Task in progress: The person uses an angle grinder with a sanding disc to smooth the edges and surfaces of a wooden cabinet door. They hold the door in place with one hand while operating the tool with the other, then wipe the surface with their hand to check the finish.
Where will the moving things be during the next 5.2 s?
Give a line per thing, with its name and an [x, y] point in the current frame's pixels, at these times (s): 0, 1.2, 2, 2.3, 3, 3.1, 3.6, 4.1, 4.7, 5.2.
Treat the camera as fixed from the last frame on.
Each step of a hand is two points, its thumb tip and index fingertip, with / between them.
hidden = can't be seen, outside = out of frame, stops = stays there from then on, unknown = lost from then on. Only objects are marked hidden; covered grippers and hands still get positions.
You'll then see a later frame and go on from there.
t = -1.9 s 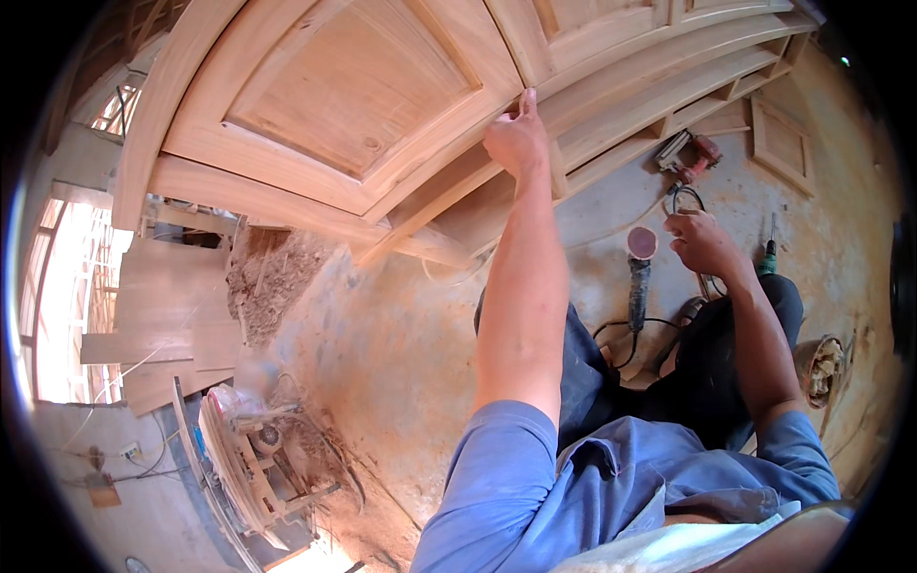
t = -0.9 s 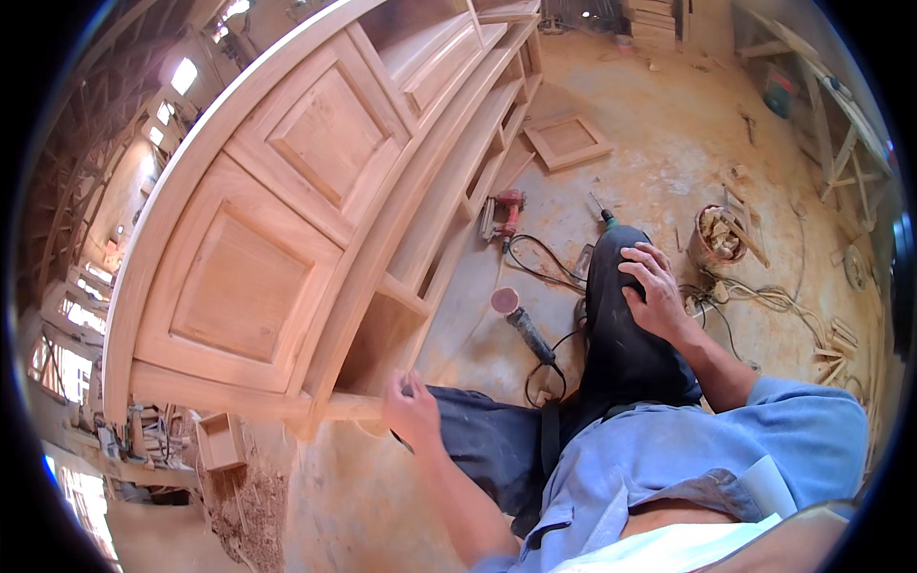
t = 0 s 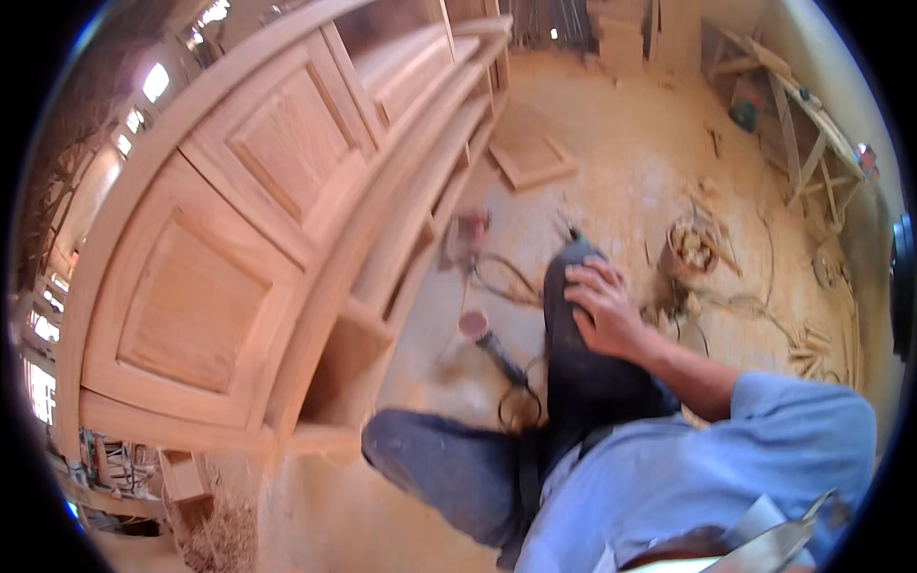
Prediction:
left hand: [407, 490]/[392, 487] [390, 455]/[362, 458] [385, 407]/[345, 369] [145, 151]/[141, 123] [151, 124]/[150, 128] [148, 132]/[147, 130] [144, 155]/[143, 161] [148, 154]/[148, 159] [136, 190]/[131, 193] outside
right hand: [582, 314]/[573, 297] [589, 281]/[573, 253] [399, 185]/[399, 193] [392, 188]/[389, 197] [362, 249]/[367, 261] [337, 275]/[341, 286] [318, 299]/[318, 311] [325, 312]/[323, 322] [327, 317]/[329, 319] [286, 236]/[282, 213]

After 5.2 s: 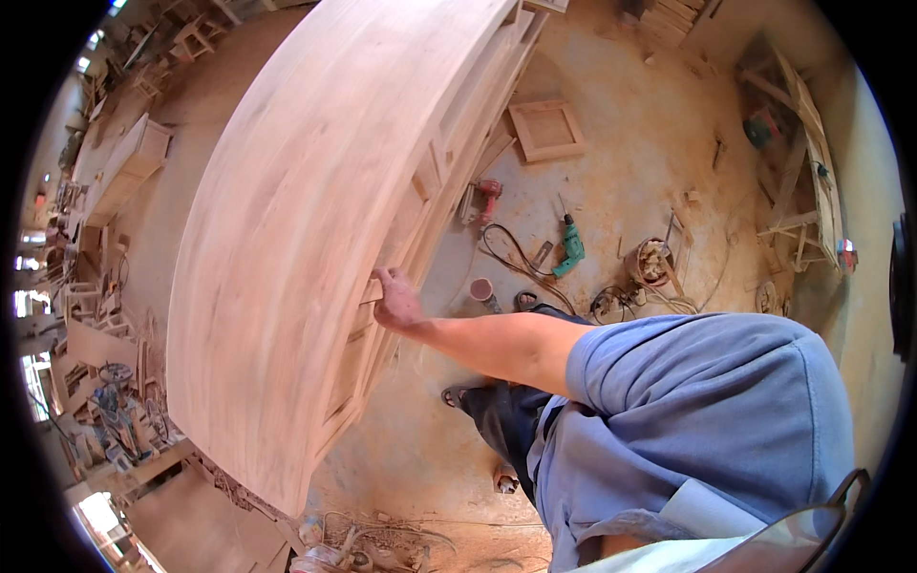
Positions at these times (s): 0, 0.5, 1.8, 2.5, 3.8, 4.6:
left hand: [513, 501]/[499, 502] [547, 513]/[538, 512] [598, 454]/[598, 450] [546, 540]/[546, 538] outside/[418, 570] outside/[383, 568]
right hand: [387, 299]/[374, 272] [397, 277]/[389, 251] [332, 424]/[325, 428] [324, 501]/[303, 507] [306, 535]/[309, 536] [328, 547]/[327, 545]

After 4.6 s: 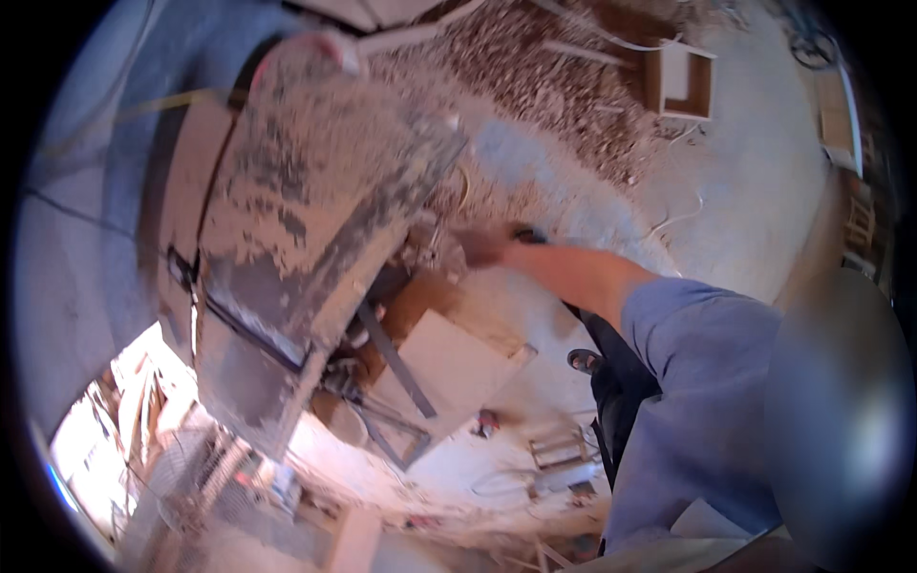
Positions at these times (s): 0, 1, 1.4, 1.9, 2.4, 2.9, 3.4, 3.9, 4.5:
left hand: [546, 466]/[529, 459] [812, 397]/[806, 371] [853, 311]/[845, 289] unknown
right hand: [467, 259]/[453, 236] [791, 405]/[776, 409] [814, 393]/[800, 396] [832, 274]/[822, 278] [842, 197]/[836, 202] [856, 202]/[850, 206] [860, 186]/[856, 191] [848, 146]/[845, 149] [834, 128]/[833, 131]

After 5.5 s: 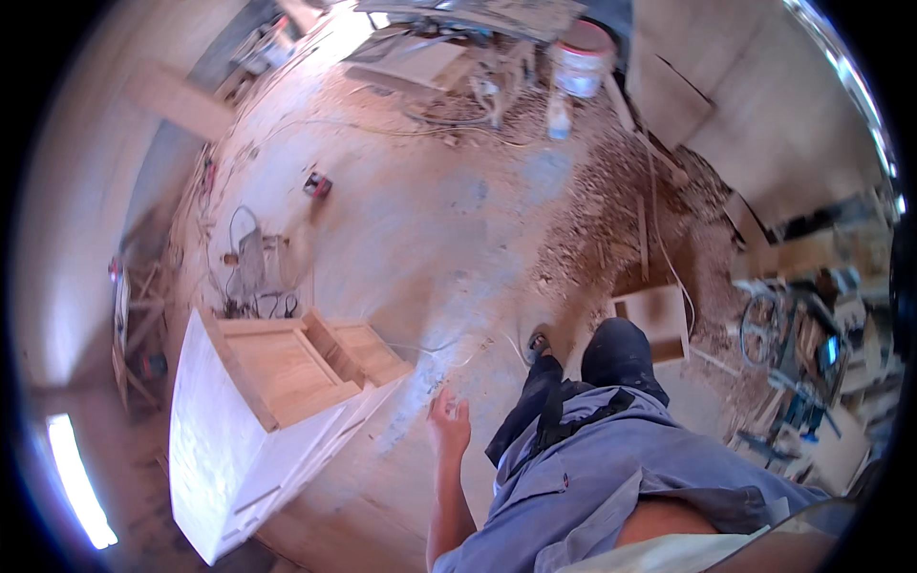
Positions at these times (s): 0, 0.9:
left hand: [466, 402]/[449, 389] [358, 270]/[346, 270]
right hand: [664, 438]/[665, 441] [559, 197]/[562, 200]

